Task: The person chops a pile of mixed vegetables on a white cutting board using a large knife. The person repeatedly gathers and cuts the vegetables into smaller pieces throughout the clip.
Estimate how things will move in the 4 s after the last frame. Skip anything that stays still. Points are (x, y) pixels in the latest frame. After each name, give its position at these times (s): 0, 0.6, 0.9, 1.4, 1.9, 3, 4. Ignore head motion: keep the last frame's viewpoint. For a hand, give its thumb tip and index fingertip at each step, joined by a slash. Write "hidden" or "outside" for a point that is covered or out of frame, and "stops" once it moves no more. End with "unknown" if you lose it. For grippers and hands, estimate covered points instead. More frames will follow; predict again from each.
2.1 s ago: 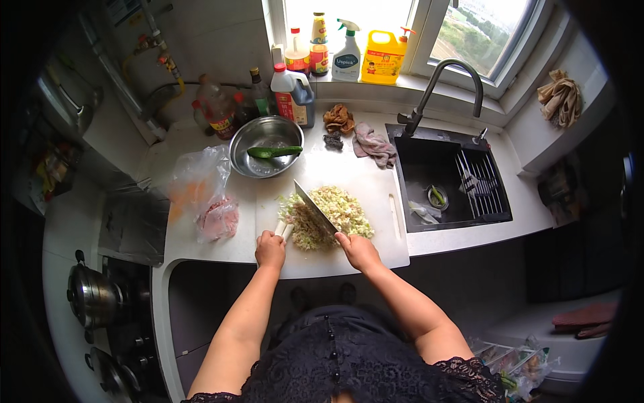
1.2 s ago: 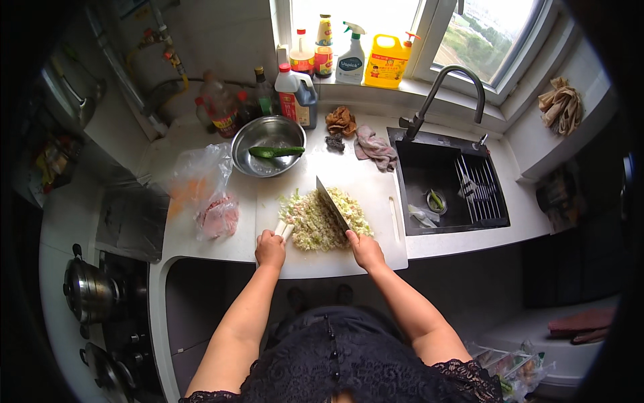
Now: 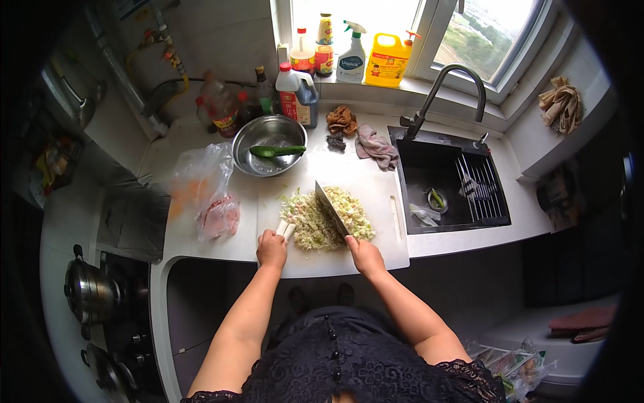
large kitchen knife: (332, 212) (321, 206) (315, 184) (315, 205) (291, 196) (322, 217) (320, 220)
pile of chopped vegetables: (326, 218) (320, 218) (325, 219) (328, 223) (327, 224) (330, 220) (339, 221)
white scallion stalks: (285, 231) (283, 233) (284, 236) (285, 239) (282, 249) (272, 240) (275, 238)
left hand: (283, 243)/(282, 241) (282, 243)/(279, 240) (280, 242)/(275, 237) (285, 252)/(276, 237) (280, 260)/(275, 249) (277, 246)/(277, 247) (278, 245)/(275, 243)
right hand: (348, 236)/(355, 250) (347, 232)/(363, 232) (345, 193)/(358, 188) (345, 193)/(355, 188) (321, 187)/(332, 184) (355, 209)/(370, 203) (328, 253)/(332, 264)

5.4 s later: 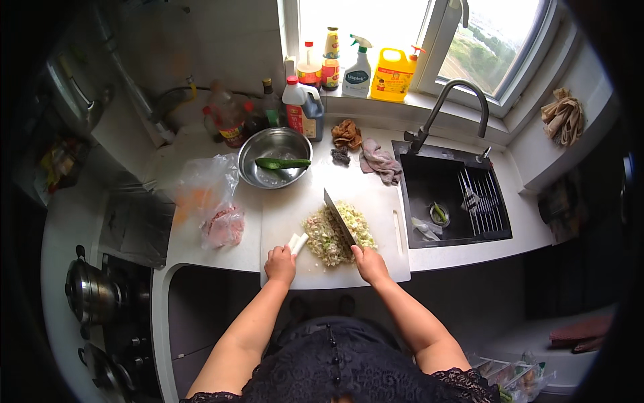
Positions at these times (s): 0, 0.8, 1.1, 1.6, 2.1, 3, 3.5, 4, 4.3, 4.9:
large kitchen knife: (340, 221) (320, 226) (320, 221) (315, 224) (316, 223) (311, 220) (311, 221) (314, 224) stops
right hand: (353, 246)/(361, 257) (340, 254)/(351, 261) (338, 250)/(348, 256) stops

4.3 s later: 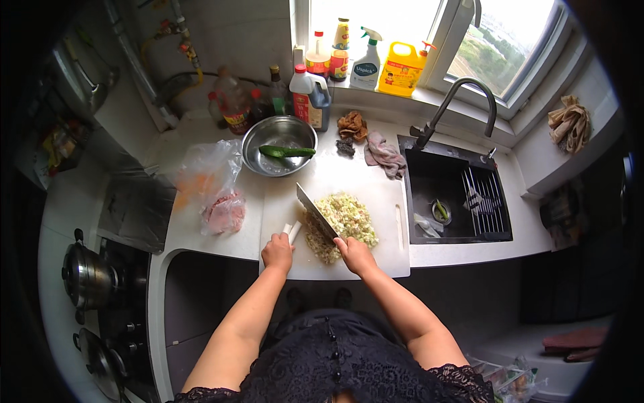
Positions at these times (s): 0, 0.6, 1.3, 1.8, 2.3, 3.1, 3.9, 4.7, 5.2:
large kitchen knife: (317, 214) (318, 213) (328, 209) (338, 212) (340, 205) (339, 210) (352, 207) (362, 208) (346, 214)
right hand: (335, 238)/(345, 247) (336, 238)/(347, 247) (347, 236)/(356, 246) (354, 236)/(362, 246) (355, 237)/(363, 246) (355, 237)/(364, 248) (364, 240)/(370, 247) (373, 238)/(379, 249) (360, 242)/(368, 251)

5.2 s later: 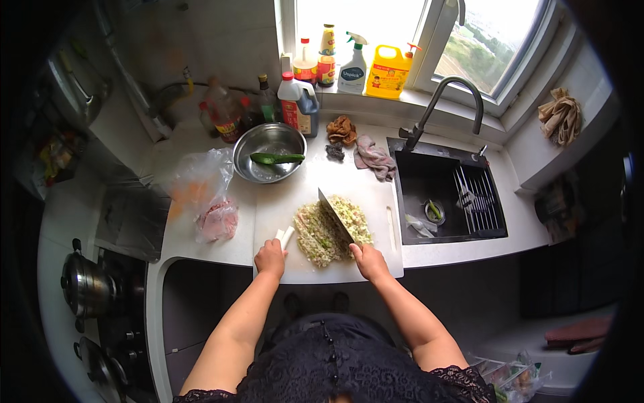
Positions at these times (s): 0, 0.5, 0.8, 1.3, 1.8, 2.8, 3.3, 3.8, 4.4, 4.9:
large kitchen knife: (336, 218) (332, 211) (331, 213) (332, 212) (333, 216) (327, 214) (326, 252) (330, 267) (338, 226) (324, 216)
right hand: (351, 245)/(360, 253) (350, 243)/(357, 252) (348, 243)/(357, 254) (347, 241)/(355, 252) (346, 240)/(354, 250) (345, 247)/(352, 255) (359, 271)/(369, 271) (361, 280)/(377, 275) (366, 250)/(375, 252) (348, 242)/(356, 254)

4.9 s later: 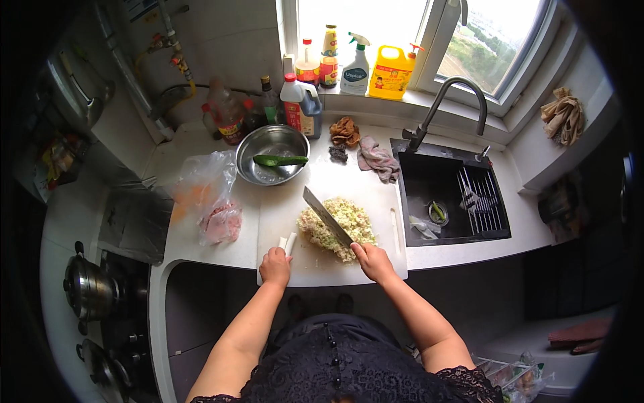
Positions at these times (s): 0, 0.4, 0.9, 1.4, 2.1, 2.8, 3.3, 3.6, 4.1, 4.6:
large kitchen knife: (329, 219) (330, 223) (337, 201) (335, 215) (338, 217) (328, 216) (324, 209) (324, 212) (335, 218) (328, 220)
right hand: (353, 245)/(361, 256) (349, 248)/(354, 261) (349, 238)/(349, 253) (342, 243)/(343, 258) (346, 244)/(346, 259) (337, 243)/(338, 258) (336, 244)/(337, 259) (338, 245)/(341, 258) (345, 245)/(349, 262) (341, 248)/(346, 263)

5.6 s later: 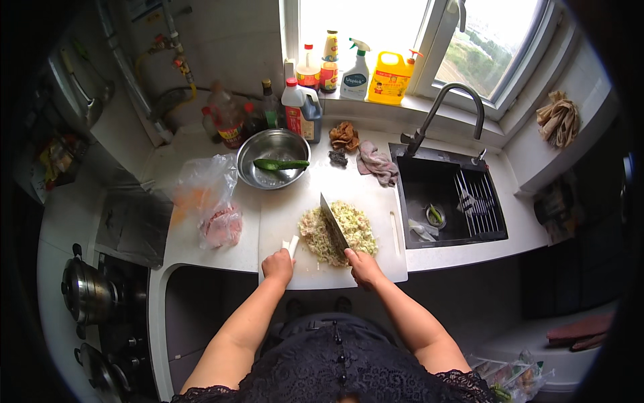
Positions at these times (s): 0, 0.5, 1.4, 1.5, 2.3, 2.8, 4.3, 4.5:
white scallion stalks: (290, 247) (290, 250) (291, 250) (293, 249) (321, 244) stops
left hand: (294, 261)/(284, 258) (291, 266)/(282, 260) (291, 260)/(285, 257) (293, 259)/(287, 256) (316, 256)/(315, 246) (321, 253)/(318, 251) stops
right hand: (347, 248)/(352, 267) (346, 252)/(351, 269) (342, 250)/(348, 264) (343, 251)/(350, 262) (345, 255)/(349, 249) stops

